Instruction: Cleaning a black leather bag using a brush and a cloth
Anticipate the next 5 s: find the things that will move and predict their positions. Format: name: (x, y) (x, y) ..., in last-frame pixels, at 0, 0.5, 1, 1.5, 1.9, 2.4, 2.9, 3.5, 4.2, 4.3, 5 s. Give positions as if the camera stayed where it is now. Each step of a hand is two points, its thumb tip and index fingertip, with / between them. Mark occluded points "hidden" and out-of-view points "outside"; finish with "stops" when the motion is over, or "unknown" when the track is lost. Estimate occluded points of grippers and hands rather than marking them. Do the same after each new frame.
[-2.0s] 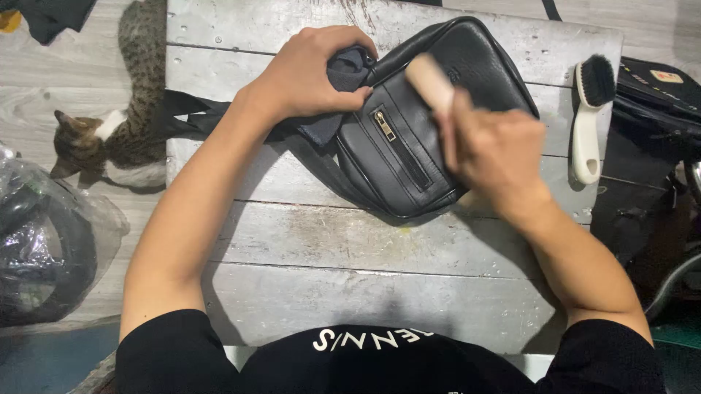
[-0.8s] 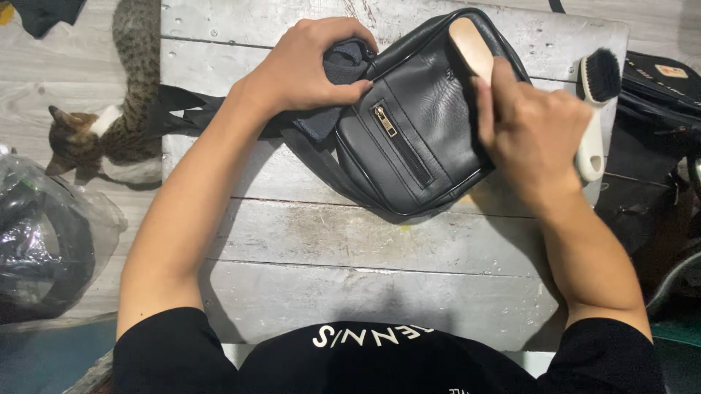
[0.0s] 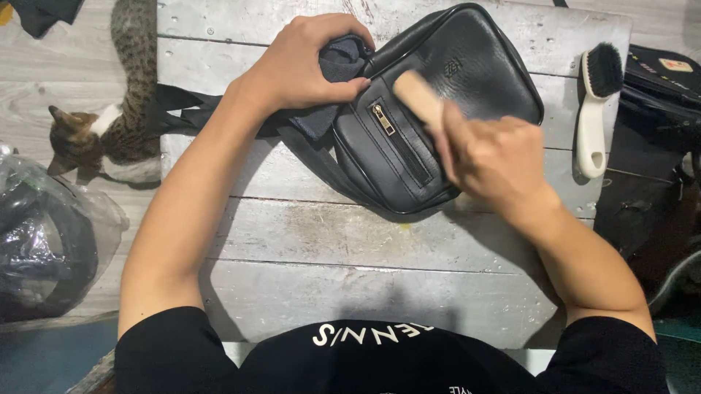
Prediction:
wooden-handled brush: (432, 109) (471, 71) (458, 78) (471, 68) (441, 102) (433, 102) (468, 63) (478, 66) (477, 85) (498, 72) (497, 83)
right hand: (433, 128)/(446, 107) (471, 85)/(487, 78) (460, 94)/(472, 78) (473, 85)/(489, 66) (443, 115)/(457, 101) (440, 119)/(448, 100) (470, 77)/(482, 67) (482, 80)/(495, 73) (483, 99)/(508, 111) (498, 86)/(513, 74) (495, 91)/(521, 109)

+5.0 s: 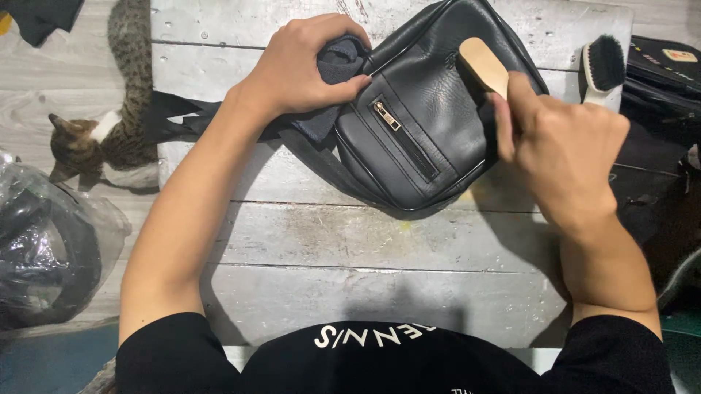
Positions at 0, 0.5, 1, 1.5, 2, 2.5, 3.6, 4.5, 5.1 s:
wooden-handled brush: (495, 80) (459, 105) (429, 114) (463, 61) (430, 98) (483, 45) (486, 41) (437, 87) (478, 46)
left hand: (365, 81)/(365, 51) (364, 80)/(366, 50) (362, 81)/(365, 51) (362, 81)/(364, 51) (363, 80)/(363, 49) (363, 80)/(364, 52) (363, 78)/(364, 49) (364, 79)/(345, 49) (365, 80)/(342, 56)
right hand: (494, 89)/(520, 106) (449, 120)/(473, 108) (433, 130)/(439, 111) (464, 76)/(475, 60) (431, 115)/(444, 96) (488, 61)/(496, 52) (488, 55)/(501, 42) (443, 104)/(453, 75) (478, 60)/(494, 36)

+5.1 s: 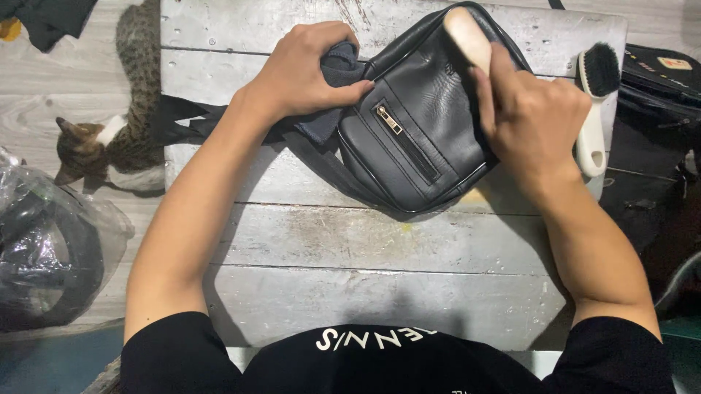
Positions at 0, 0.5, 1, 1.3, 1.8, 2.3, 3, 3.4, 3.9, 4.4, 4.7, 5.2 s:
wooden-handled brush: (478, 53) (429, 105) (465, 64) (428, 103) (466, 63) (484, 53) (486, 71) (486, 76) (459, 114) (439, 120) (427, 111) (458, 73)
right hand: (478, 67)/(492, 43) (434, 119)/(441, 98) (471, 82)/(481, 61) (430, 116)/(441, 96) (471, 81)/(485, 58) (486, 71)/(496, 56) (488, 81)/(509, 85) (486, 86)/(507, 91) (460, 129)/(475, 114) (443, 133)/(450, 117) (429, 127)/(436, 108) (460, 92)/(473, 69)

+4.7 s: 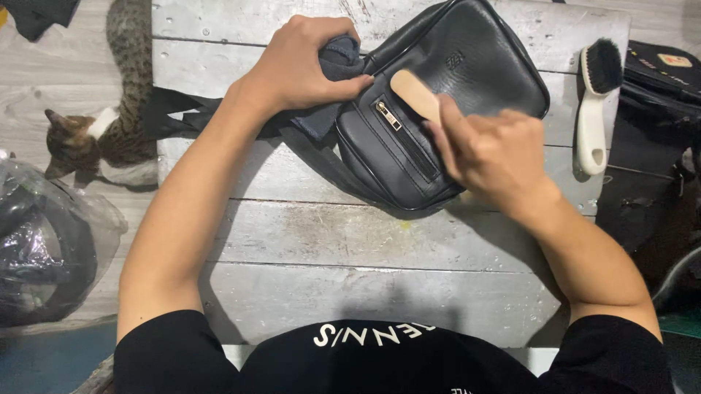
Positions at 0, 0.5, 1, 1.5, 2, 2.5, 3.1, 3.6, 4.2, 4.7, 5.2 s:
wooden-handled brush: (429, 107) (462, 68) (481, 54) (441, 95) (438, 95) (461, 76) (436, 103) (426, 113) (490, 49) (472, 63) (455, 80)
right hand: (431, 124)/(439, 104) (464, 89)/(477, 65) (483, 74)/(501, 53) (443, 113)/(454, 93) (438, 109)/(447, 89) (459, 89)/(473, 73) (443, 115)/(451, 97) (436, 121)/(445, 102) (487, 64)/(503, 52) (475, 78)/(487, 58) (459, 97)/(470, 76)

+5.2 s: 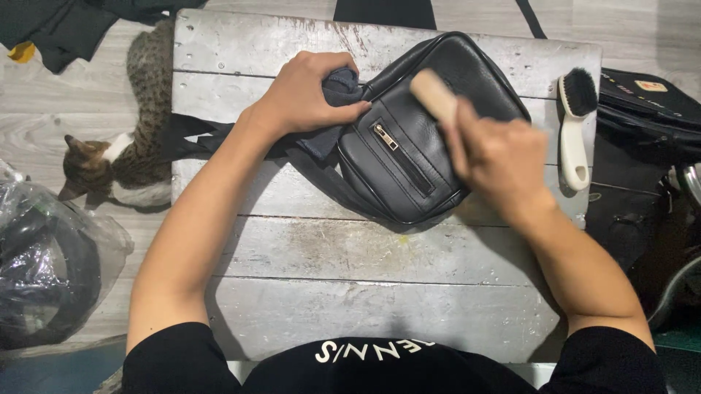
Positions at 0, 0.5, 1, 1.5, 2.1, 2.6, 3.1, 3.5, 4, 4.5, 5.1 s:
wooden-handled brush: (445, 107) (430, 122) (424, 133) (425, 129) (455, 96) (468, 85) (475, 77) (467, 85) (481, 74) (490, 76) (491, 63)
right hand: (448, 122)/(458, 104) (432, 137)/(443, 119) (427, 144)/(434, 123) (427, 140)/(434, 119) (456, 109)/(468, 95) (469, 97)/(477, 85) (476, 90)/(487, 79) (467, 97)/(477, 86) (481, 85)/(491, 79) (492, 87)/(500, 77) (491, 73)/(488, 72)

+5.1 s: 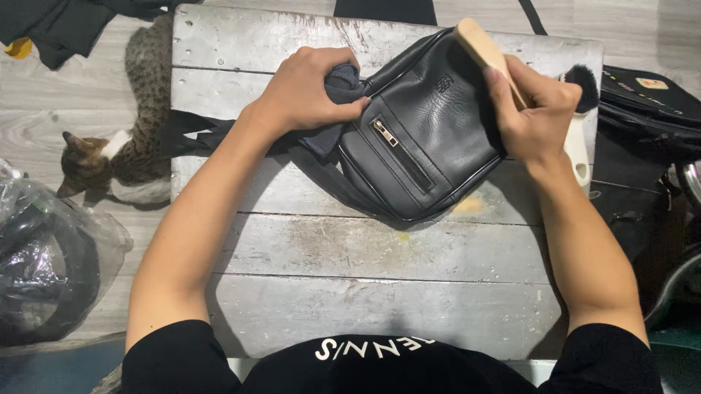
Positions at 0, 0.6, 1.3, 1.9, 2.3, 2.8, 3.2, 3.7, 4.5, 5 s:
wooden-handled brush: (493, 60) (479, 81) (436, 135) (475, 99) (472, 103) (470, 116) (473, 114) (459, 129) (481, 120) (454, 153)
black leather bag: (432, 125) (406, 132) stops
dark grey cloth: (337, 96) (313, 85) stops
left hand: (364, 104)/(351, 84) (343, 95)/(329, 74) stops
right hand: (493, 70)/(489, 70) (479, 89)/(489, 80) (443, 147)/(473, 166) (469, 109)/(502, 135) (468, 113)/(501, 135) (465, 130)/(498, 153) (473, 125)/(508, 150) (457, 144)/(489, 167) (479, 134)/(514, 153) (459, 177)/(485, 157)

